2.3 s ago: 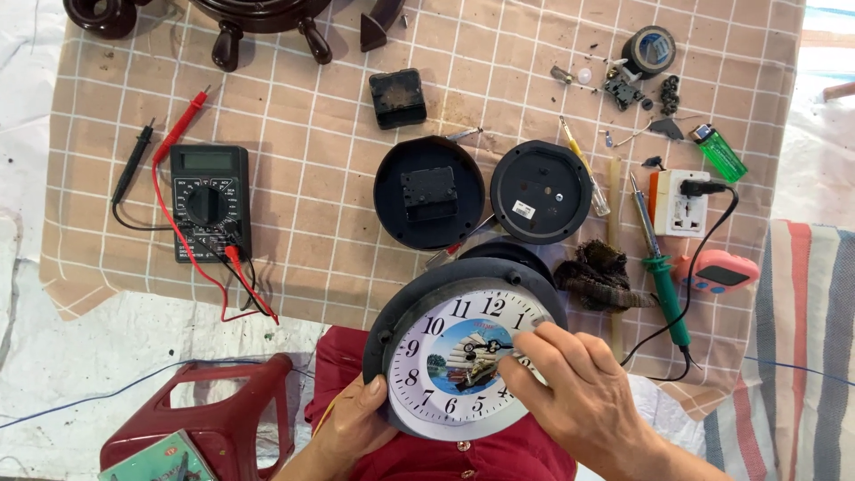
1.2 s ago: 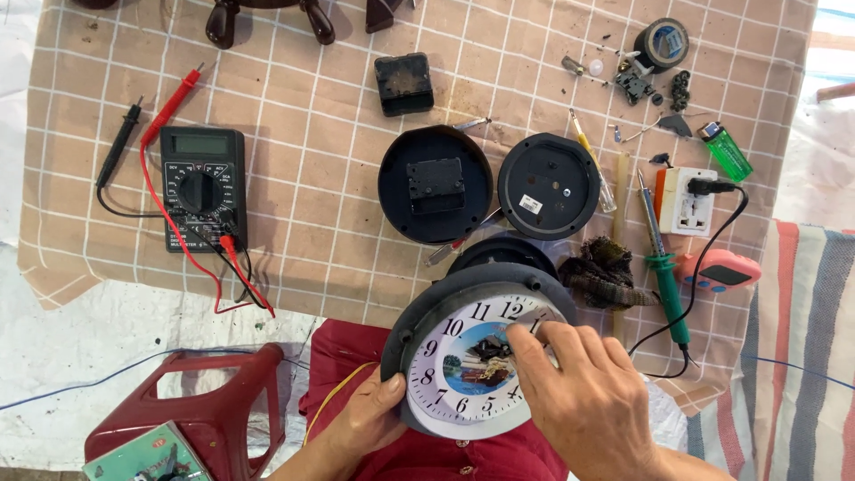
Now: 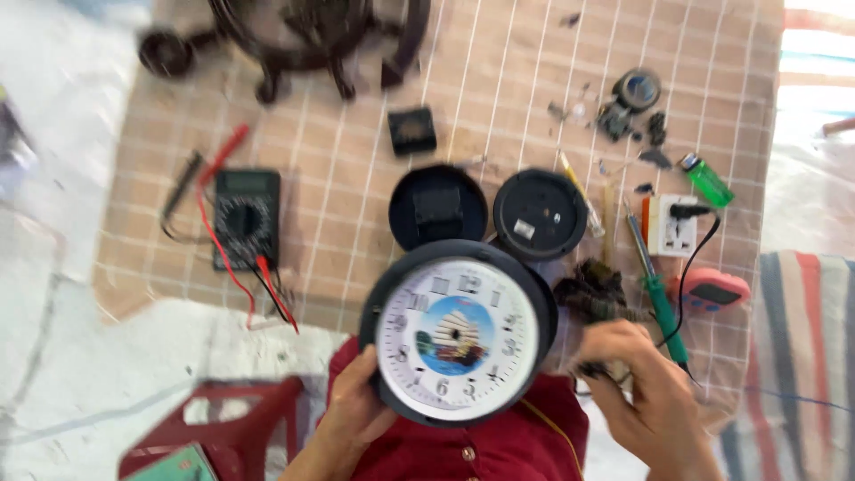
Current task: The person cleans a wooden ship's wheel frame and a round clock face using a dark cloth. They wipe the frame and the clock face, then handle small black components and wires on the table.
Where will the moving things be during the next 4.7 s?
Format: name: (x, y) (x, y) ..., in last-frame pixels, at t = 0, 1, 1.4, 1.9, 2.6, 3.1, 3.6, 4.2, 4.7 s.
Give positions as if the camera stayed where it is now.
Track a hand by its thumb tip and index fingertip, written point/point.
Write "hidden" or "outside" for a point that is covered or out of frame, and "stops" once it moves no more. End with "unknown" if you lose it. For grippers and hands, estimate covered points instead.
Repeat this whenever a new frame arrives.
round clock face with black rim: (456, 334) (425, 177) stops
small black clock hands: (594, 370) (576, 357) (521, 361) (522, 374) (522, 363) (524, 382) (524, 376) (518, 374) (527, 383)
left hand: (371, 345)/(410, 327) (362, 291)/(324, 255) (517, 369)/(521, 349) (517, 380)/(519, 378) (515, 369)/(505, 375) (507, 379)/(515, 384) (516, 377)/(524, 381) (520, 369)/(514, 374) (531, 381)/(521, 383)
right hand: (584, 369)/(582, 356) (572, 352)/(564, 349) (525, 365)/(525, 356) (525, 378)/(524, 359) (544, 370)/(544, 382) (535, 386)/(536, 403) (531, 382)/(528, 383) (531, 380)/(528, 377) (538, 392)/(534, 392)

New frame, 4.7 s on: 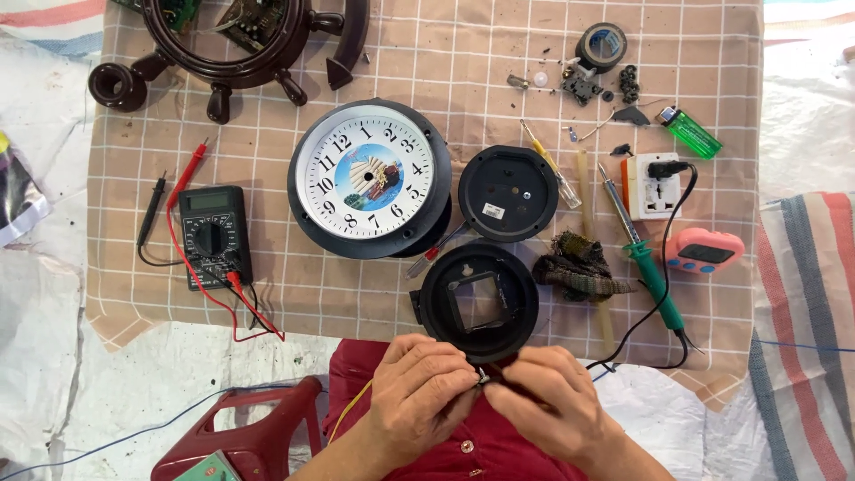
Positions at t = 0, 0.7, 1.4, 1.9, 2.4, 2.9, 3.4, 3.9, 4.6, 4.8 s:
small black clock hands: (482, 377) (484, 375) (462, 366) (446, 360) (444, 363) (456, 361) (458, 369) (449, 365) (458, 343) (463, 346)
left hand: (484, 375)/(473, 378) (481, 375)/(476, 381) (426, 330)/(435, 309) (428, 362)/(423, 367) (444, 368)/(440, 375) (458, 369)/(451, 369) (446, 367)/(454, 368) (423, 358)/(423, 345) (443, 344)/(431, 324) (453, 348)/(450, 341)

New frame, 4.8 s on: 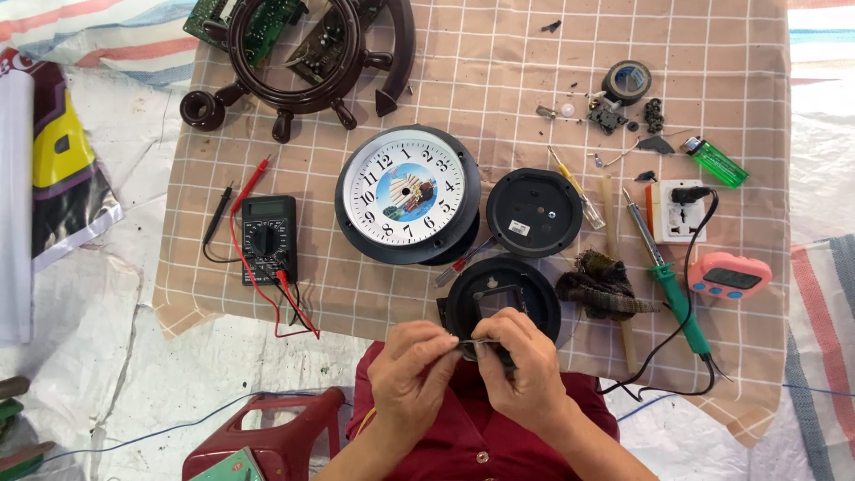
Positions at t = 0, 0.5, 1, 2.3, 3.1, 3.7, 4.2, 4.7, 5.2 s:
small black clock hands: (468, 346) (464, 345) (466, 347) (476, 352) (471, 353) (469, 343) (477, 350) (487, 354) (480, 352)
left hand: (458, 347)/(455, 340) (454, 348)/(455, 342) (454, 347)/(453, 342) (465, 358)/(467, 354) (464, 359)/(462, 353) (468, 349)/(464, 340) (471, 353)/(470, 350) (481, 357)/(480, 351) (477, 353)/(477, 353)
right hand: (480, 341)/(475, 344) (471, 343)/(459, 345) (482, 354)/(476, 351) (476, 338)/(474, 347) (475, 360)/(466, 343) (478, 345)/(472, 340) (483, 352)/(478, 353) (492, 354)/(487, 357) (486, 351)/(485, 353)

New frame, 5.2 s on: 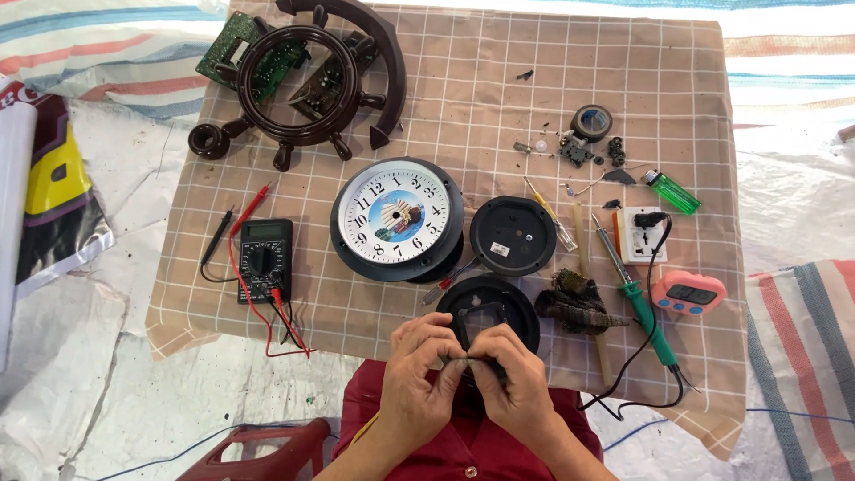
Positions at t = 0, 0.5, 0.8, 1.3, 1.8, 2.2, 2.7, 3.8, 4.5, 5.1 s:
small black clock hands: (468, 358) (471, 340) (468, 344) (461, 335) (469, 341) (470, 343) (484, 337) hidden (458, 324) (466, 340)
right hand: (472, 357)/(472, 360) (473, 344)/(467, 346) (468, 352)/(464, 353) (466, 348)/(469, 362) (468, 347)/(482, 363) (466, 346)/(467, 362) (487, 335)/(480, 353) unknown

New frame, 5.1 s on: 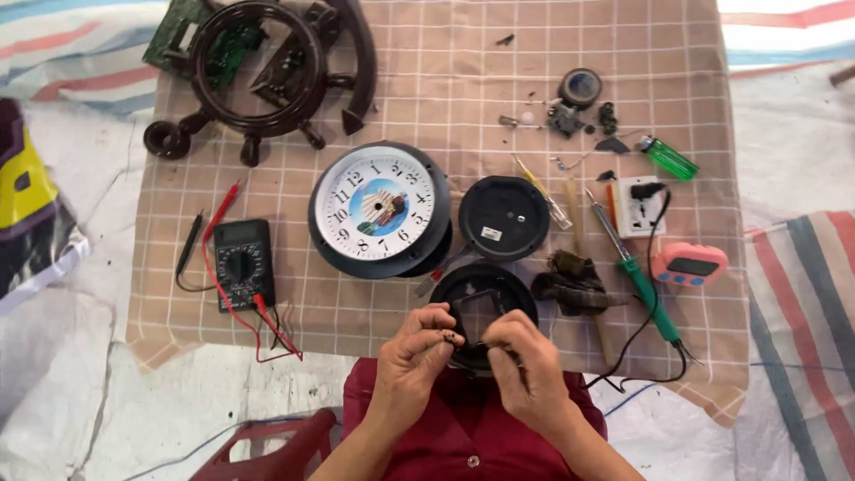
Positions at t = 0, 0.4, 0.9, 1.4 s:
small black clock hands: (456, 339) (456, 336) (461, 350) (460, 268)
left hand: (452, 344)/(463, 343) (451, 346)/(449, 339) (461, 351)/(459, 348) (325, 264)/(313, 251)
right hand: (488, 345)/(481, 350) (467, 347)/(466, 346) (467, 348)/(466, 348) (466, 269)/(460, 278)

